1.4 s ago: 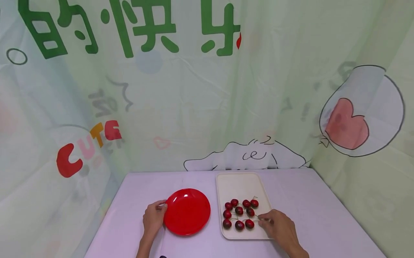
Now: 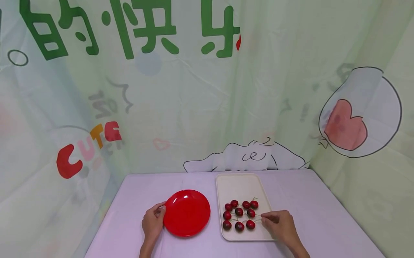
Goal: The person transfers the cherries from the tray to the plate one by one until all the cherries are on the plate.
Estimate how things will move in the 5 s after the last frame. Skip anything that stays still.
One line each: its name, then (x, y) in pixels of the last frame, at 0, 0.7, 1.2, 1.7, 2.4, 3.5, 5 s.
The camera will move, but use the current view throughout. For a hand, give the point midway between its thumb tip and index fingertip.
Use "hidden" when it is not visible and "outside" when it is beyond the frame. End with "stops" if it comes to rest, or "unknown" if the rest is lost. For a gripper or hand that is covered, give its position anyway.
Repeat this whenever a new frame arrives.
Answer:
pair of red cherries: (251, 219) (256, 220) (258, 220) (255, 216) (251, 213) (239, 214) (225, 208)
right hand: (271, 217) (276, 216) (278, 216) (276, 212) (271, 210) (260, 212) (247, 205)

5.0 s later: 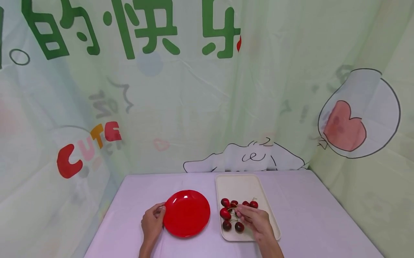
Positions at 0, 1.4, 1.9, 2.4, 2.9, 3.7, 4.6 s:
pair of red cherries: (225, 208) (204, 212) (200, 213) (195, 213) (190, 212) (181, 212) (176, 212)
right hand: (247, 206) (225, 206) (222, 206) (216, 205) (212, 203) (202, 203) (198, 202)

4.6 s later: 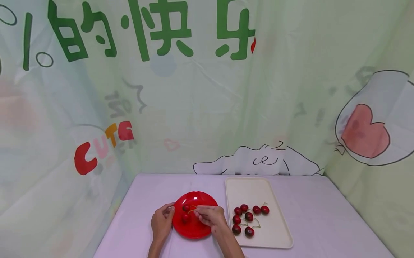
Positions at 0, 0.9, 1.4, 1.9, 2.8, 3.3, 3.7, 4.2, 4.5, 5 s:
right hand: (207, 204) (204, 207) (203, 209) (203, 209) (208, 205) (226, 198) (244, 196) (264, 202) (269, 207) (269, 216)

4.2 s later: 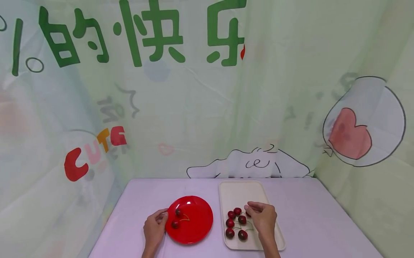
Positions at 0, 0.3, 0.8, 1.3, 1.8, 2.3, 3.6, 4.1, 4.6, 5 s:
pair of red cherries: (243, 227) (243, 227) (243, 227) (243, 227) (242, 227) (244, 227) (244, 227) (244, 223) (240, 221) (235, 219)
right hand: (257, 204) (261, 209) (261, 218) (260, 222) (260, 222) (263, 222) (263, 221) (262, 218) (259, 216) (254, 214)

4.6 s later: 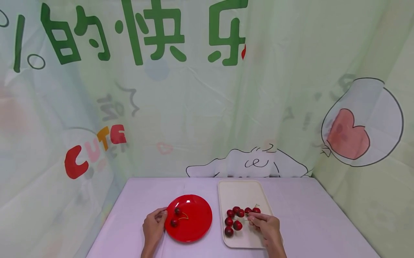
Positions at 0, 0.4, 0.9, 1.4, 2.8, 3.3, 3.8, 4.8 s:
pair of red cherries: (239, 219) (235, 217) (225, 215) (216, 214) (195, 217) (191, 220) (189, 218) (186, 218)
right hand: (258, 215) (253, 213) (244, 208) (236, 208) (214, 209) (211, 210) (208, 209) (206, 210)

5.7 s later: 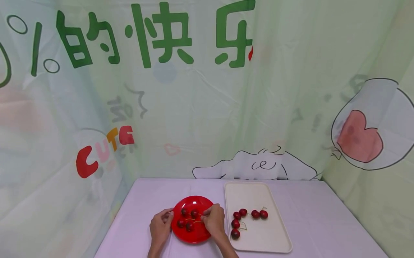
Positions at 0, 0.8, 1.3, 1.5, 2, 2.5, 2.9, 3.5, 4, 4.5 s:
right hand: (213, 213) (221, 209) (236, 210) (245, 211) (256, 213) (256, 220) (256, 223) (255, 225) (255, 223) (253, 221)

